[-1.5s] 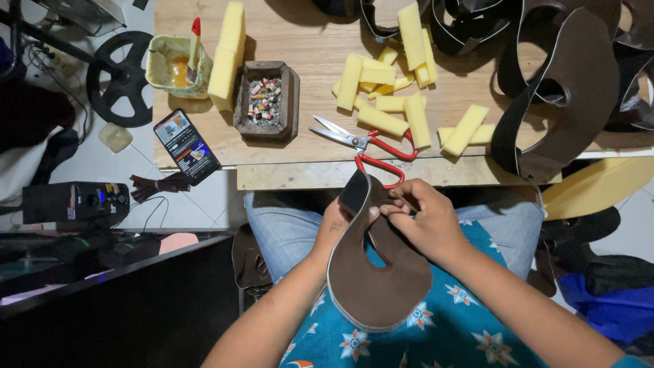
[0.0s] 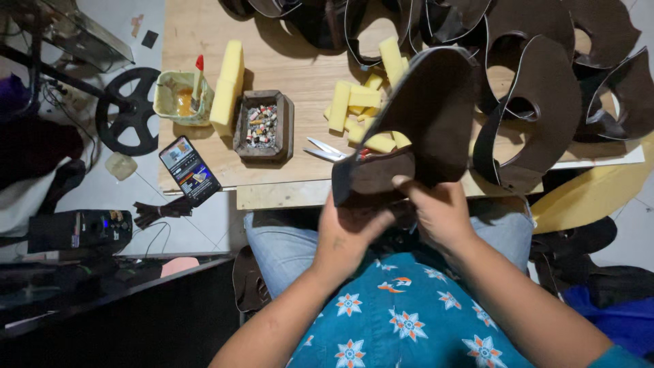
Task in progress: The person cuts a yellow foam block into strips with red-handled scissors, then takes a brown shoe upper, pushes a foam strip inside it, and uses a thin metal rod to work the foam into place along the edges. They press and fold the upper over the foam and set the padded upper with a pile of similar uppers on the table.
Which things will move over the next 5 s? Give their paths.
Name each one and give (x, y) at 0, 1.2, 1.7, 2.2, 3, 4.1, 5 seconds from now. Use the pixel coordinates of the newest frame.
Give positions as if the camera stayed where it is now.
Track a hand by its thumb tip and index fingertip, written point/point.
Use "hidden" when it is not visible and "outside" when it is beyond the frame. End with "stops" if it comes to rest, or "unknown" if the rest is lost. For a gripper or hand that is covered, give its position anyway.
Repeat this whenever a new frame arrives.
brown shoe upper with black lining: (414, 128) (417, 149) (404, 181) (364, 282) (372, 276) (370, 172) (406, 148)
thin metal rod: hidden hidden (442, 136) (391, 196) (406, 190) (446, 194) (470, 198)
left hand: (380, 216)/(368, 178) (350, 197)/(347, 174) (385, 223)/(370, 182) (363, 210)/(366, 200) (358, 203)/(357, 188) (366, 194)/(380, 170) (395, 259)/(389, 244)
right hand: (402, 183)/(402, 167) (402, 176)/(399, 163) (395, 197)/(390, 173) (377, 219)/(380, 207) (384, 200)/(387, 197) (402, 236)/(404, 219) (416, 226)/(405, 200)

